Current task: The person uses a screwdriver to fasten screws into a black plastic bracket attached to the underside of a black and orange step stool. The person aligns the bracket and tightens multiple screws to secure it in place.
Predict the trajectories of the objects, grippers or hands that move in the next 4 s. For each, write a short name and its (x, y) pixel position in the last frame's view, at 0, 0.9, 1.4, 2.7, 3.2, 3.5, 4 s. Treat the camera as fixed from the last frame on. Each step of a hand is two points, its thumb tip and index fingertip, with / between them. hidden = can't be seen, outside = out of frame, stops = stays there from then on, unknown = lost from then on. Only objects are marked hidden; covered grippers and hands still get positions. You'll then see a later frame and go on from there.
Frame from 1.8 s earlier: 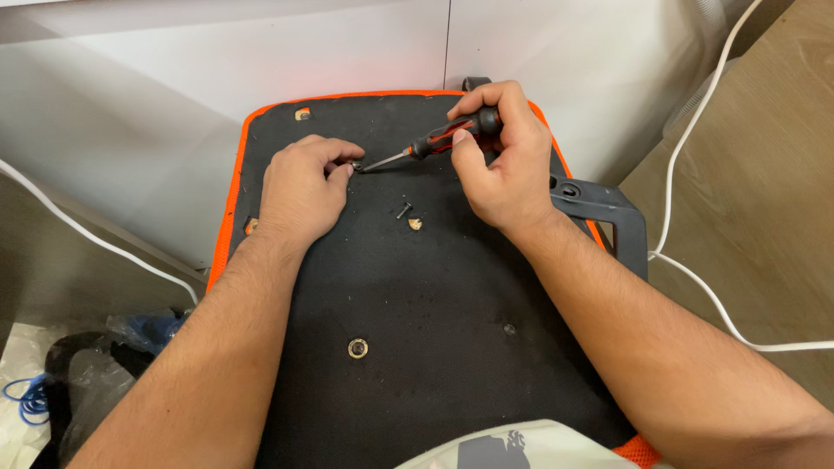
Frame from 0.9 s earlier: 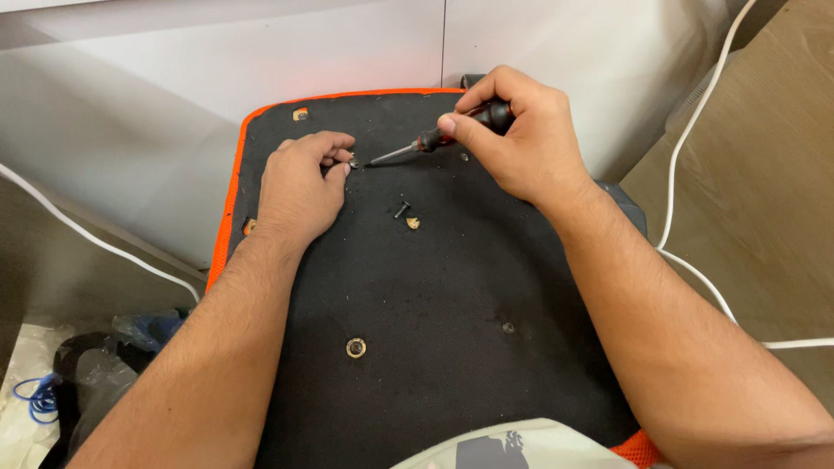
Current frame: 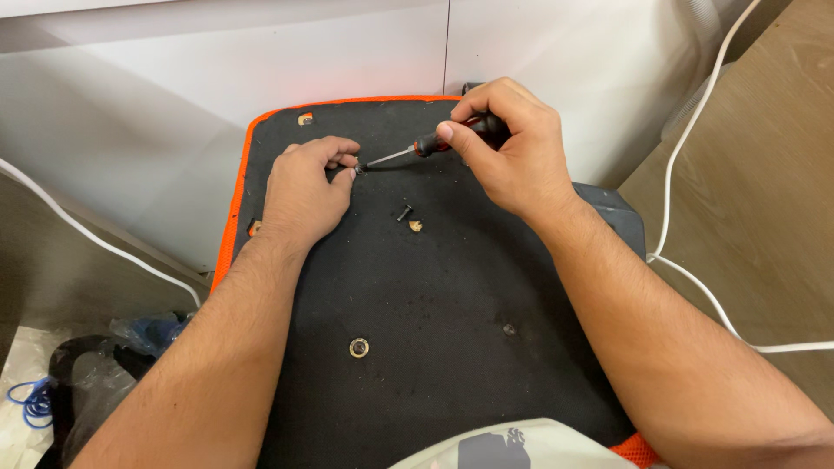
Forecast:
right hand: (446, 127)/(462, 122) (456, 118)/(467, 99) (454, 124)/(467, 99) (451, 137)/(468, 96) (455, 134)/(485, 74) (457, 134)/(484, 86) (452, 139)/(471, 121)

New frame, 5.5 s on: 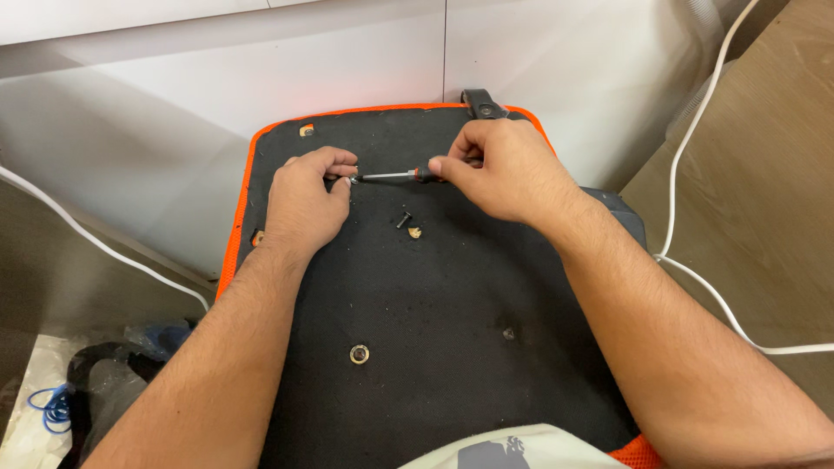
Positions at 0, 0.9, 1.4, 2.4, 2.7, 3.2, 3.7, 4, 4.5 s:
black and red screwdriver: (430, 172) (428, 180) (430, 182) (423, 153) (424, 154) (424, 157) stops
right hand: (436, 171)/(462, 174) (438, 202)/(463, 188) (441, 200)/(465, 184) (432, 157)/(446, 128) (430, 142)/(448, 109) (433, 153)/(452, 103) (438, 148)/(457, 106) stops

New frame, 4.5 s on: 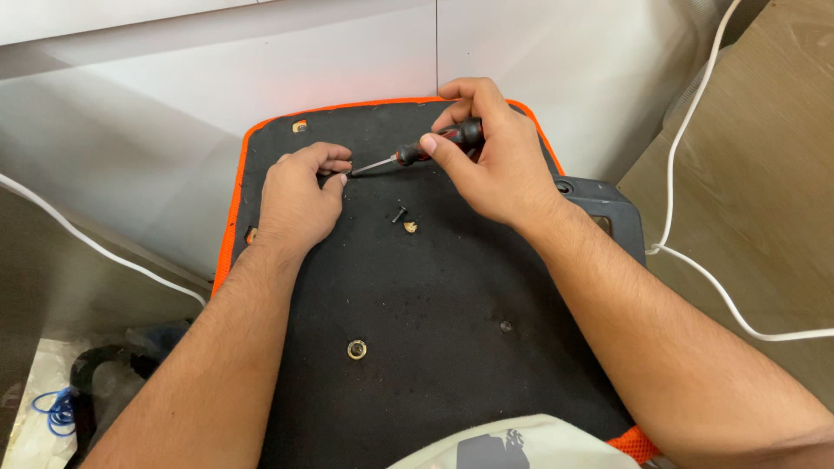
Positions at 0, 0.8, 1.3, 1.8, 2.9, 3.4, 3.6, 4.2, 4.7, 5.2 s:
right hand: (430, 140)/(445, 90) (429, 130)/(452, 77) (434, 132)/(443, 86) (434, 139)/(448, 104) (442, 140)/(461, 101) (435, 138)/(458, 100) (430, 136)/(446, 101) (417, 128)/(430, 113) (418, 153)/(406, 136) (423, 158)/(406, 145)

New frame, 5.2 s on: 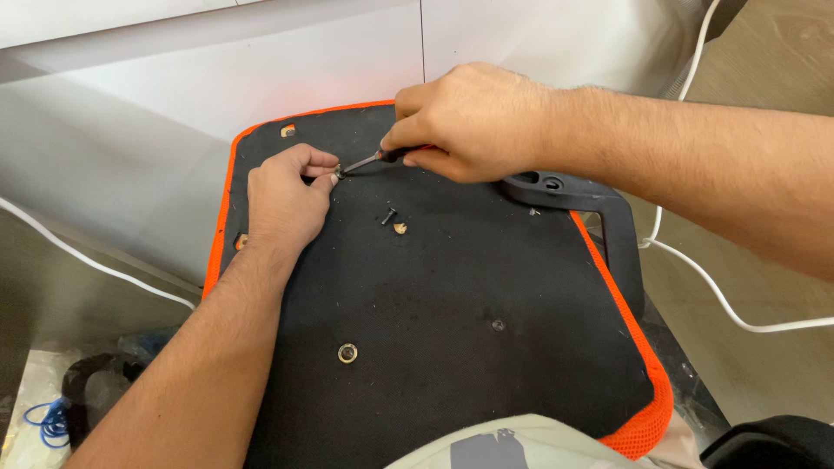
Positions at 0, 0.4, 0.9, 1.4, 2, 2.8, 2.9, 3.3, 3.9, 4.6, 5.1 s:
black and red screwdriver: (401, 149) (405, 146) (398, 144) (398, 145) (393, 139) (391, 133) (392, 134) (394, 144) (386, 140) stops
right hand: (416, 164)/(398, 151) (409, 166)/(409, 134) (393, 134)/(421, 134) (391, 159)/(417, 139) (397, 154)/(413, 129) (404, 143)/(404, 130) (391, 146)/(396, 132) (395, 147)/(417, 143) (379, 138)/(398, 130) (381, 136)/(393, 127) (391, 144)/(396, 120)

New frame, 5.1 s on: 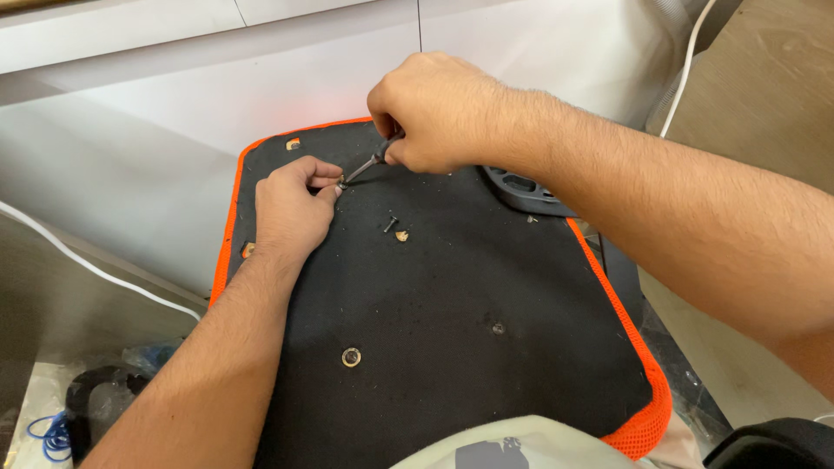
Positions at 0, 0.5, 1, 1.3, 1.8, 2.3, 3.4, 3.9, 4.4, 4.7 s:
black and red screwdriver: (391, 150) (400, 155) (390, 147) (397, 156) (397, 149) (396, 154) (392, 154) (401, 158) stops
right hand: (396, 157)/(402, 133) (394, 145)/(419, 154) (393, 152)/(394, 140) (398, 147)/(415, 150) (409, 160)/(409, 137) (399, 164)/(411, 132) (401, 157)/(407, 137) (407, 172)/(405, 130) (399, 164)/(426, 154) (412, 162)/(428, 161)

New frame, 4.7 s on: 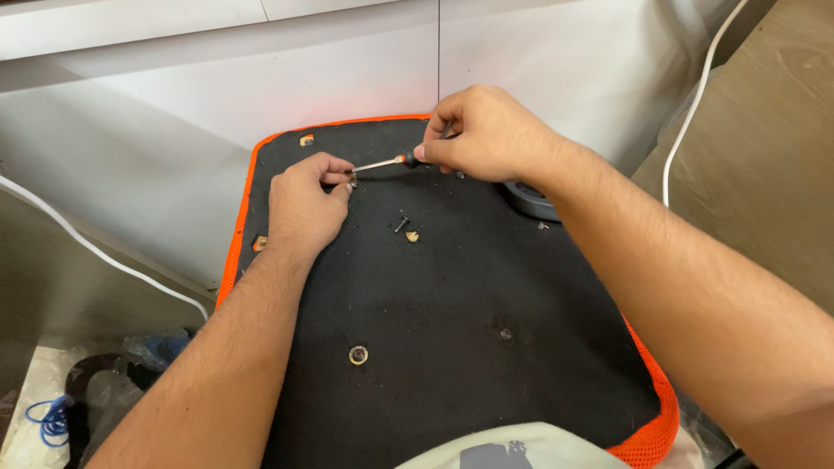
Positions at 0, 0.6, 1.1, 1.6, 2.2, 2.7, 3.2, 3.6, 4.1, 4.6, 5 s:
black and red screwdriver: (417, 156) (421, 186) (423, 186) (422, 189) (421, 178) (422, 178) (426, 173) (461, 142) (509, 121) (480, 139) (436, 155)
left hand: (344, 186)/(350, 173) (348, 190)/(343, 161) (348, 190)/(341, 160) (347, 192)/(345, 190) (353, 192)/(346, 188) (354, 188)/(347, 187) (356, 187)/(347, 187) (352, 188)/(350, 183) stops
right hand: (424, 156)/(439, 155) (427, 189)/(435, 187) (428, 191)/(435, 187) (428, 194)/(436, 188) (430, 186)/(436, 178) (429, 187)/(434, 179) (431, 184)/(444, 172) (473, 134)/(497, 123) (543, 96)/(561, 82) (511, 114)/(519, 97) (460, 135)/(469, 117)

